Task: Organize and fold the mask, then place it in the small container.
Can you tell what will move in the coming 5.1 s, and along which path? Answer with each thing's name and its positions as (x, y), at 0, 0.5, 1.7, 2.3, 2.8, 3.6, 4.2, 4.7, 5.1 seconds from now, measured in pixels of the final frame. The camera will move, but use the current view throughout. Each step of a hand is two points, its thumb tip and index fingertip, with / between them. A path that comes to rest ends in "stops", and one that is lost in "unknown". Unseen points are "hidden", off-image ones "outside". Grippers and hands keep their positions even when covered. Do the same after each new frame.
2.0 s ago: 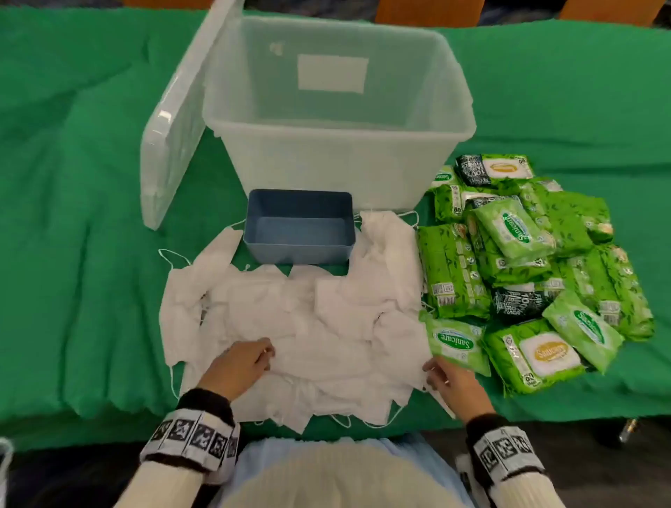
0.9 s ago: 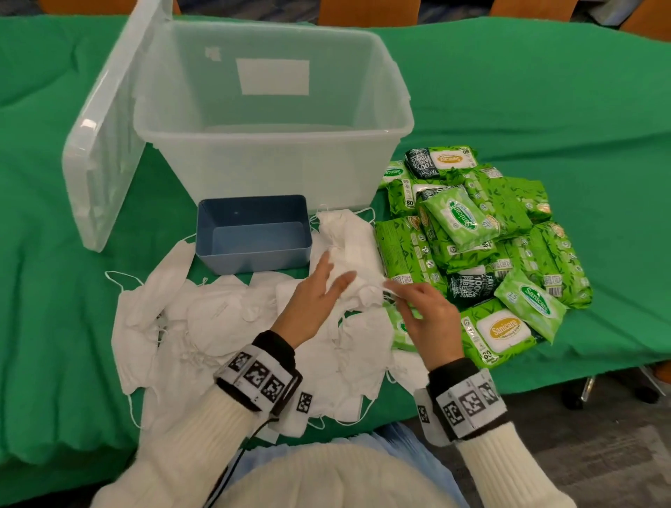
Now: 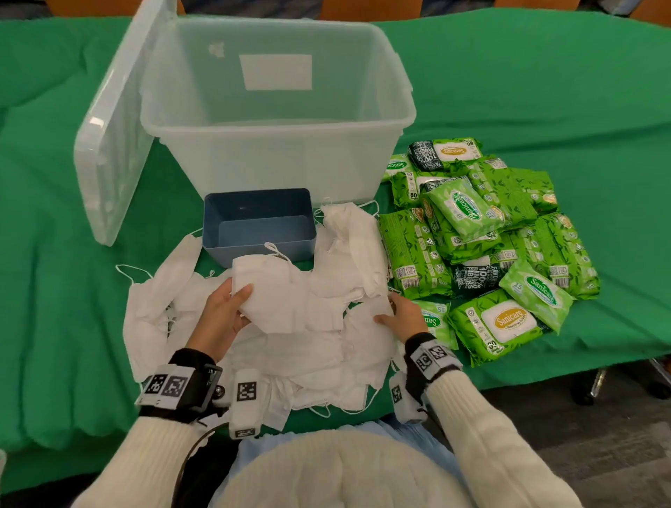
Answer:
stack of white folded masks: (268, 293) (286, 280) (297, 287) (274, 286) (263, 282) (266, 296) (248, 302) (260, 293) (277, 287)
white folded mask: (369, 329) (401, 257) hidden hidden hidden hidden hidden hidden hidden
left hand: (250, 284)/(256, 271) (264, 273)/(267, 257) (284, 282)/(285, 262) (261, 282)/(258, 261) (247, 276)/(249, 268) (246, 284)/(260, 278) (231, 291)/(239, 285) (243, 281)/(252, 273) (261, 275)/(269, 269)
right hand: (375, 317)/(385, 301) (420, 277)/(437, 254) (312, 276)/(322, 260) (315, 274)/(323, 252) (313, 278)/(313, 262) (285, 301)/(291, 301) (405, 324)/(405, 319) (435, 424)/(423, 369) (435, 397)/(421, 366)

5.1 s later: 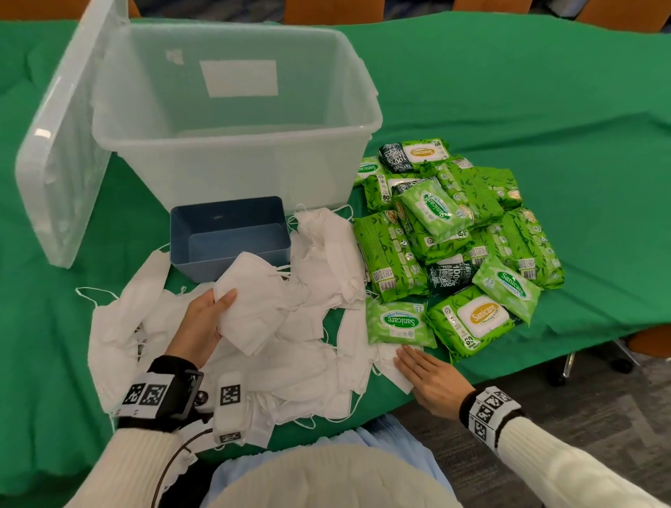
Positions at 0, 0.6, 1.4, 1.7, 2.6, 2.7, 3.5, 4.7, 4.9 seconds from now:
stack of white folded masks: (252, 302) (267, 289) (262, 269) (259, 292) (209, 351) (204, 365) (163, 338) (189, 310) (183, 309)
white folded mask: (391, 366) (395, 277) hidden hidden hidden hidden hidden hidden hidden
left hand: (235, 290)/(243, 283) (250, 276)/(256, 267) (248, 263)/(245, 255) (251, 283)/(249, 267) (192, 341)/(201, 330) (187, 356)/(194, 343) (144, 331)/(150, 320) (179, 302)/(173, 285) (171, 303)/(171, 281)
right hand: (418, 397)/(403, 367) (431, 284)/(434, 274) (266, 300)/(274, 294) (291, 277)/(308, 246) (264, 333)/(257, 309) (261, 339)/(256, 319) (270, 297)/(272, 284) (227, 289)/(213, 247) (202, 296)/(191, 263)

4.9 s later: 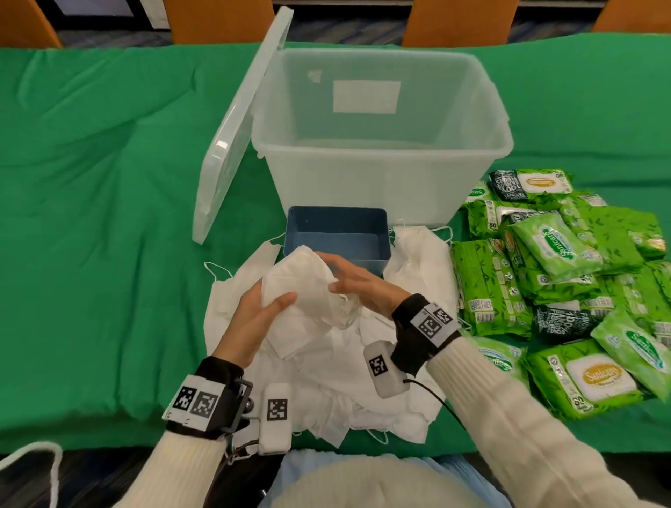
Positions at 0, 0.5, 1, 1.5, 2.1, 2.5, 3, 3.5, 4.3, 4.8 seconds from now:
stack of white folded masks: (301, 299) (289, 309) (237, 311) (151, 323) (191, 318) (256, 282) (266, 292) (270, 280) (267, 290) (269, 305)
white folded mask: hidden hidden hidden (296, 312) (299, 301) (265, 298) hidden hidden hidden hidden
left hand: (297, 291)/(292, 272) (287, 299)/(281, 283) (228, 306)/(228, 295) (140, 321)/(138, 310) (176, 313)/(177, 301) (253, 281)/(253, 271) (246, 284)/(254, 274) (248, 274)/(255, 266) (260, 300)/(255, 274) (264, 304)/(254, 279)
right hand: (321, 291)/(310, 259) (327, 300)/(330, 270) (331, 320)/(324, 299) (302, 388)/(287, 375) (304, 293)/(313, 282) (273, 263)/(283, 259) (297, 249)/(286, 238) (275, 299)/(314, 255) (317, 266)/(311, 232) (306, 288)/(312, 247)

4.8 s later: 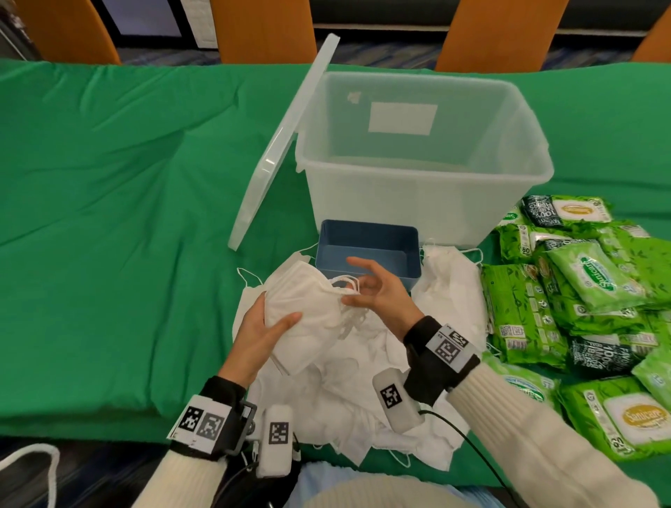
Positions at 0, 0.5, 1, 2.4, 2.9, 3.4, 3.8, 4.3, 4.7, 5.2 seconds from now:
stack of white folded masks: (304, 314) (300, 332) (298, 345) (349, 241) (355, 239) stops
left hand: (301, 313)/(290, 288) (297, 334)/(288, 305) (294, 350)/(288, 318) (332, 273)/(341, 275) (340, 224)/(316, 208) (332, 236)/(321, 220) (330, 236)/(321, 221) (322, 239)/(301, 222) (278, 317)/(282, 309) (327, 320)/(319, 312)
right hand: (340, 300)/(347, 260) (349, 306)/(353, 273) (351, 313)/(347, 302) (372, 244)/(375, 241) (370, 249)/(383, 244) (370, 253)/(385, 250) (375, 253)/(384, 248) (395, 245)/(401, 234) (379, 272)/(379, 267) (336, 323)/(342, 305)

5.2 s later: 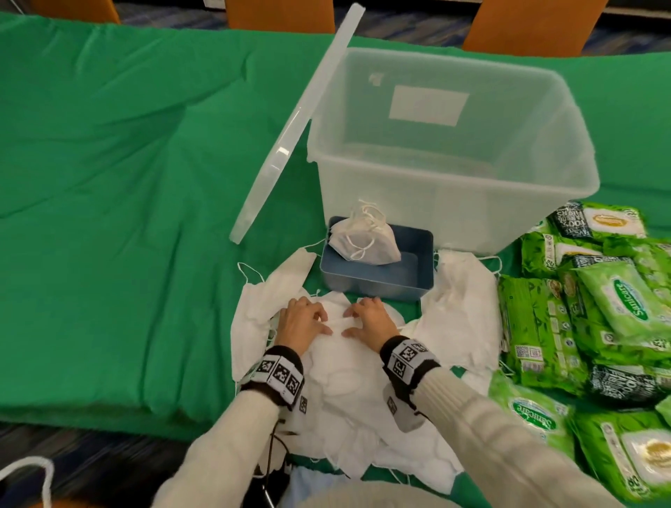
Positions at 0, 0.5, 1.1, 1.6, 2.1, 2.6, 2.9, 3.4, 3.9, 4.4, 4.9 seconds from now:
stack of white folded masks: (338, 325) (361, 304) (285, 299) (228, 309) (212, 322) (287, 315) (295, 349) (317, 385) (321, 369) (300, 360) (332, 345)
white folded mask: hidden hidden hidden (350, 335) (343, 328) (332, 265) (332, 320) (321, 387) hidden hidden hidden
left hand: (332, 328)/(324, 318) (281, 297)/(291, 306) (276, 305)/(284, 293) (217, 319)/(223, 309) (196, 328)/(188, 308) (274, 321)/(277, 294) (284, 333)/(294, 314) (305, 352)/(315, 350) (312, 356)/(309, 337) (292, 344)/(291, 327) (323, 333)/(319, 313)
right hand: (342, 331)/(348, 311) (397, 295)/(395, 298) (344, 338)/(333, 323) (363, 339)/(358, 324) (353, 319)/(359, 311) (351, 295)/(343, 278) (342, 297)/(332, 288) (316, 348)/(315, 340) (331, 364)/(338, 347) (452, 309)/(467, 293) (429, 360)/(444, 335)

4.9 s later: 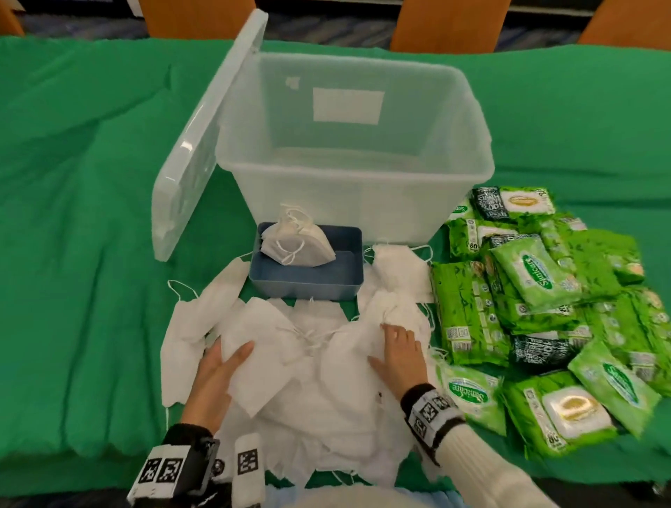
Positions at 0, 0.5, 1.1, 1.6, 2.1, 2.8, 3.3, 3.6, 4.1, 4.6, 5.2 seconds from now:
stack of white folded masks: (262, 354) (278, 340) (295, 322) (281, 341) (290, 342) (345, 330) (338, 343) (343, 344) (332, 335) (328, 310) (320, 283)
loose bunch of white masks: (399, 274) (395, 269) (444, 266) (420, 329) (421, 352) (377, 331) hidden hidden hidden hidden hidden
left hand: (250, 343)/(247, 323) (267, 329)/(266, 313) (282, 313)/(263, 271) (270, 332)/(278, 310) (278, 334)/(283, 309) (331, 318)/(347, 306) (331, 323)/(335, 318) (341, 327)/(339, 309) (318, 316)/(315, 293) (309, 298)/(303, 280) (304, 287)/(308, 276)
right hand: (369, 353)/(383, 327) (406, 263)/(422, 245) (458, 255)/(470, 239) (428, 302)/(436, 320) (434, 319)/(441, 324) (389, 339)/(383, 313) (373, 299)/(401, 238) (355, 347)/(351, 290) (397, 304)/(398, 280) (354, 315)/(356, 298) (335, 301)/(345, 283)

